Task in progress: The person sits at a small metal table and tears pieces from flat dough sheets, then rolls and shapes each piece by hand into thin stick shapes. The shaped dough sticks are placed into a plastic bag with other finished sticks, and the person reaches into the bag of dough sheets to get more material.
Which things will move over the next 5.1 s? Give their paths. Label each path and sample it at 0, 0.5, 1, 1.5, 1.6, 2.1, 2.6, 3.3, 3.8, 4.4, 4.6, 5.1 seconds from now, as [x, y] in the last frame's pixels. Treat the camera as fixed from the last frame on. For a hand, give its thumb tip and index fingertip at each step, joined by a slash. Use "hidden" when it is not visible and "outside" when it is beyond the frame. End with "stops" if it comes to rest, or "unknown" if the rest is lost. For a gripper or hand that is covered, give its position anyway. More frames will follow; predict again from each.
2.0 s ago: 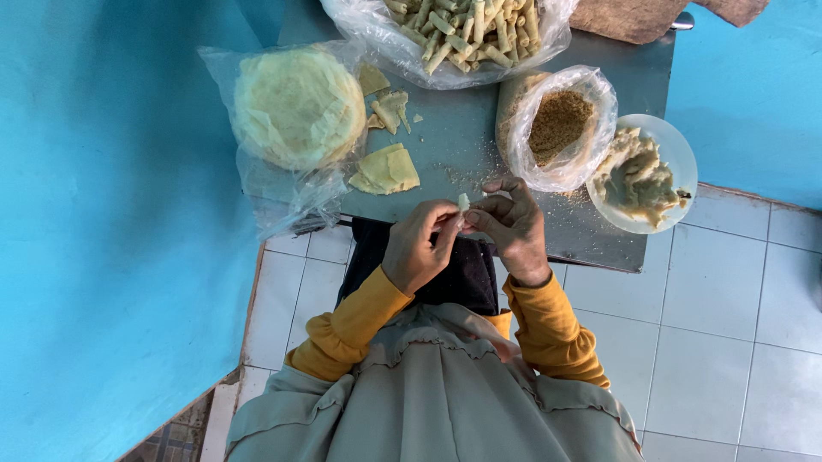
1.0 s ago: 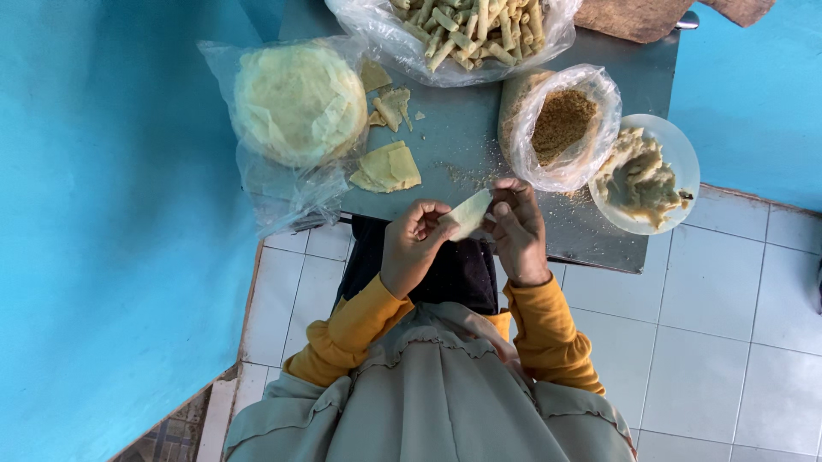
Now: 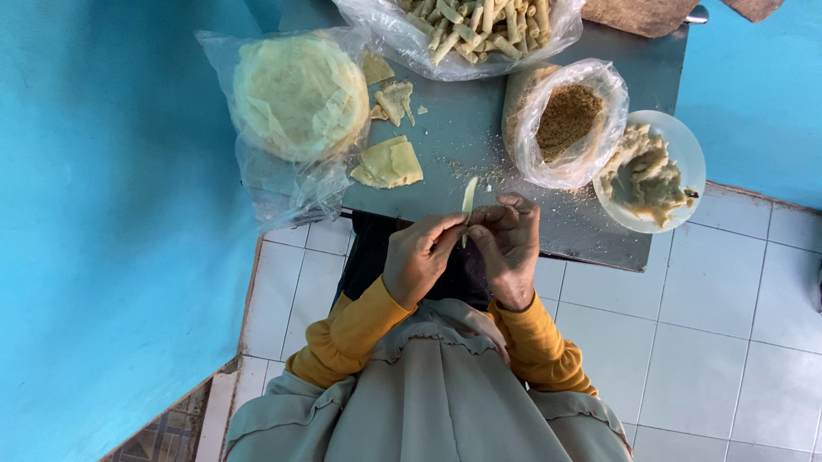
triangular pale dough wrapper: [467, 203] [471, 206] [472, 208] [461, 206] [462, 206] [458, 223] [458, 215] [459, 212] [459, 212] [459, 212] [459, 212] [445, 210]
left hand: [461, 228]/[461, 214] [464, 228]/[467, 216] [458, 221]/[460, 210] [459, 224]/[455, 207] [460, 225]/[454, 208] [454, 221]/[449, 212] [452, 218]/[451, 197] [446, 233]/[447, 223] [436, 234]/[436, 215] [427, 231]/[420, 221] [428, 231]/[420, 220] [434, 245]/[428, 239]
right hand: [475, 229]/[501, 200] [482, 226]/[504, 202] [484, 225]/[499, 195] [470, 230]/[498, 196] [470, 231]/[496, 197] [473, 228]/[487, 200] [463, 236]/[478, 197] [632, 243]/[643, 193] [645, 245]/[638, 217] [558, 235]/[557, 220] [485, 234]/[479, 218] [476, 223]/[475, 207]

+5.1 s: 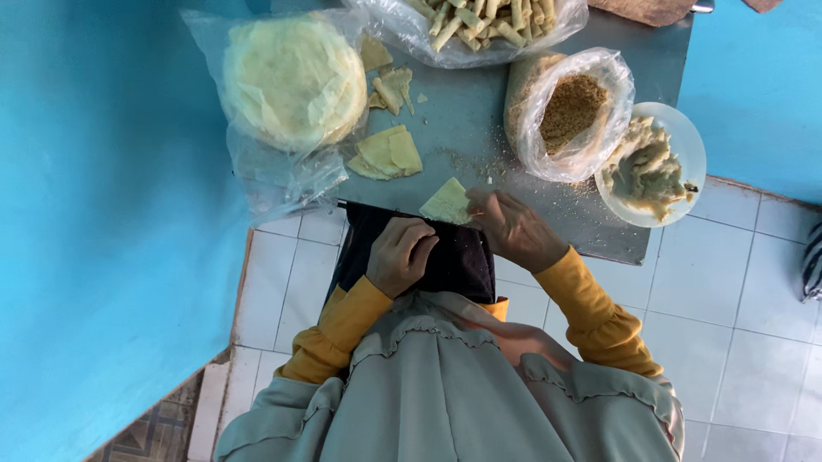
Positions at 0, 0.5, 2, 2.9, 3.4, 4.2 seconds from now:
triangular pale dough wrapper: [447, 203] [445, 205] [449, 219] [499, 200] [466, 202] [456, 204]
triangular pale dough wrapper: hidden hidden hidden [398, 203] [385, 155] [385, 155]
left hand: [434, 238]/[428, 232] [429, 233]/[427, 229] [449, 226]/[446, 222] [394, 199]/[398, 195] [434, 215]/[442, 195] [436, 224]/[446, 213]
right hand: [477, 216]/[476, 200] [478, 218]/[469, 206] [461, 236]/[476, 196] [517, 188]/[526, 153] [496, 210]/[474, 192] [488, 196]/[471, 173]

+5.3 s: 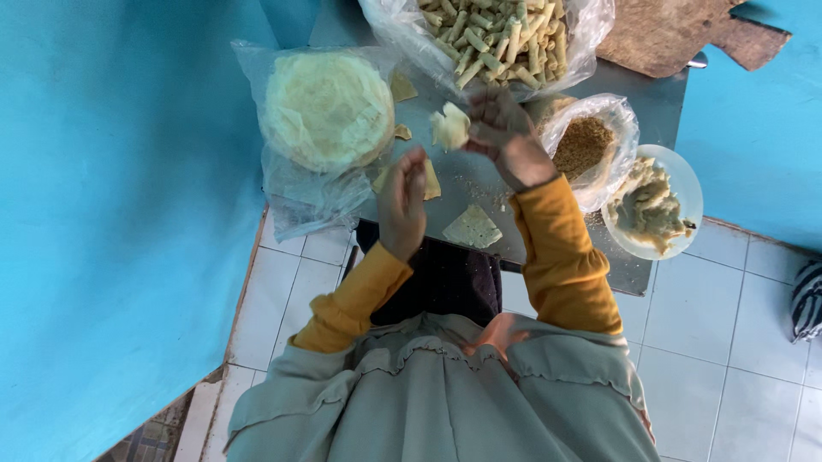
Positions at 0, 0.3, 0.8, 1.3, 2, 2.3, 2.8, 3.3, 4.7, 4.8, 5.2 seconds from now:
torn ragged dough scrap: [450, 127] [456, 147] [466, 167] [427, 115] [417, 112] stops
left hand: [419, 176]/[419, 156] [448, 154]/[446, 157] [466, 175]/[462, 175] [419, 136]/[431, 115] [458, 257]/[467, 242] [460, 256]/[470, 235] [466, 255]/[465, 233] [455, 237]/[451, 235] [463, 251]/[474, 236] [464, 249]/[473, 232] [474, 246]/[474, 229]
right hand: [469, 128]/[473, 100] [486, 144]/[485, 116] [486, 171]/[503, 125] [482, 229]/[479, 185] [481, 248]/[492, 191] [581, 162]/[591, 139] [559, 168]/[579, 124] [507, 228]/[519, 187] [489, 237]/[503, 207] [486, 239]/[499, 208] [487, 238]/[498, 214]

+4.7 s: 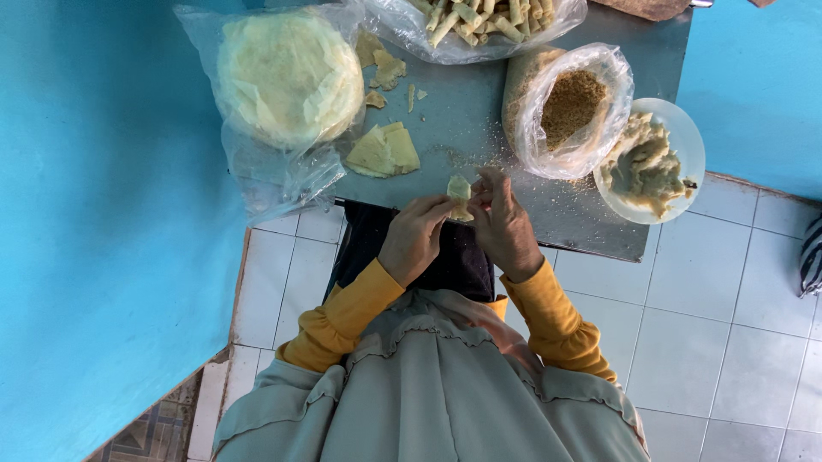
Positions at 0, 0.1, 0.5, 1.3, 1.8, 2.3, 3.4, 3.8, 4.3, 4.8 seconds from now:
triangular pale dough wrapper: [459, 199] [458, 199] [460, 192] [459, 188] [457, 188] [455, 195] [455, 177] [455, 170] [452, 174] hidden
left hand: [443, 219]/[453, 203] [444, 218]/[452, 198] [454, 213]/[453, 195] [448, 209]/[456, 201] [449, 213]/[453, 199] [452, 196]/[449, 187] [450, 210]/[455, 171] [390, 173]/[392, 131] [367, 165]/[362, 132] [371, 158]/[363, 145]
right hand: [470, 203]/[483, 170] [468, 206]/[479, 171] [469, 204]/[479, 177] [466, 206]/[470, 183] [467, 212]/[470, 185] [468, 201]/[467, 156] [466, 205]/[468, 171] [467, 180]/[471, 133] [462, 170]/[451, 136] [479, 109]/[482, 64]

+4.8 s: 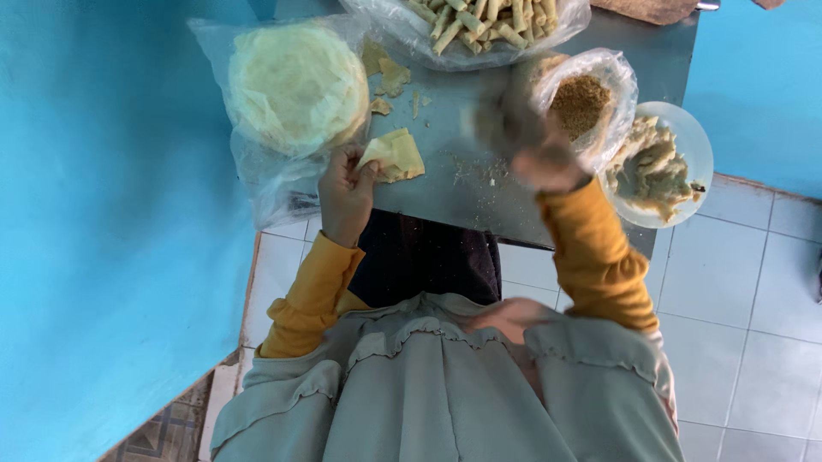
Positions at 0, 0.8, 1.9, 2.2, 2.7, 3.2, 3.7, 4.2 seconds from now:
triangular pale dough wrapper: [384, 154] [478, 178] [479, 214] [478, 210] [473, 207] stops
left hand: [377, 164]/[368, 151] [461, 184]/[464, 175] [458, 231]/[462, 216] [457, 231]/[461, 216] [456, 230]/[460, 216] [449, 216]/[452, 200] [451, 204]/[445, 195] [444, 210]/[449, 198]
right hand: [483, 116]/[486, 71] [504, 181]/[514, 142] [490, 214]/[466, 194] [490, 207]/[482, 193] [503, 221]/[489, 197] [554, 114]/[574, 83] [532, 151]/[542, 137] [487, 224]/[489, 198]

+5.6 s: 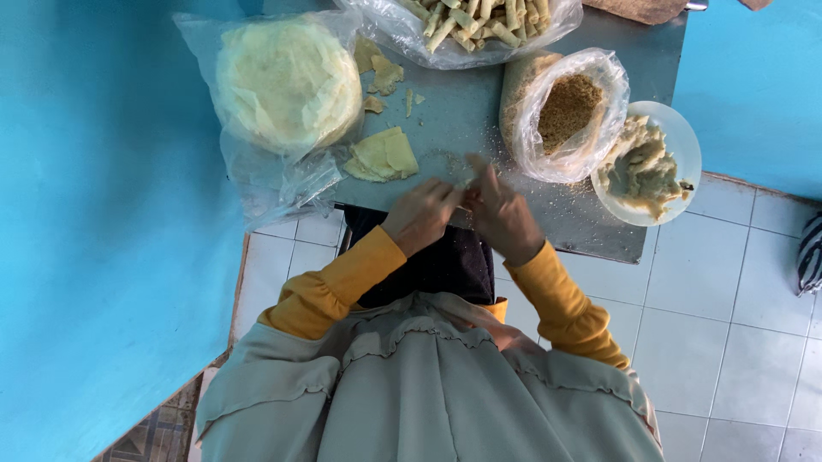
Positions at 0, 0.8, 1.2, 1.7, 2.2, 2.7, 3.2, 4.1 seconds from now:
triangular pale dough wrapper: [464, 194] [467, 195] [470, 187] [465, 182] [460, 177] hidden hidden hidden
left hand: [450, 209]/[457, 196] [454, 198]/[455, 191] [451, 207]/[454, 196] [456, 217]/[467, 186] [432, 174]/[434, 141] [427, 169]/[431, 144] [431, 168]/[434, 150] [442, 125]/[446, 119]
right hand: [464, 196]/[473, 156] [475, 198]/[487, 163] [476, 198]/[485, 163] [471, 219]/[478, 184] [474, 185]/[480, 143] [482, 130]/[482, 94] [481, 29]/outside [462, 140]/[476, 71]

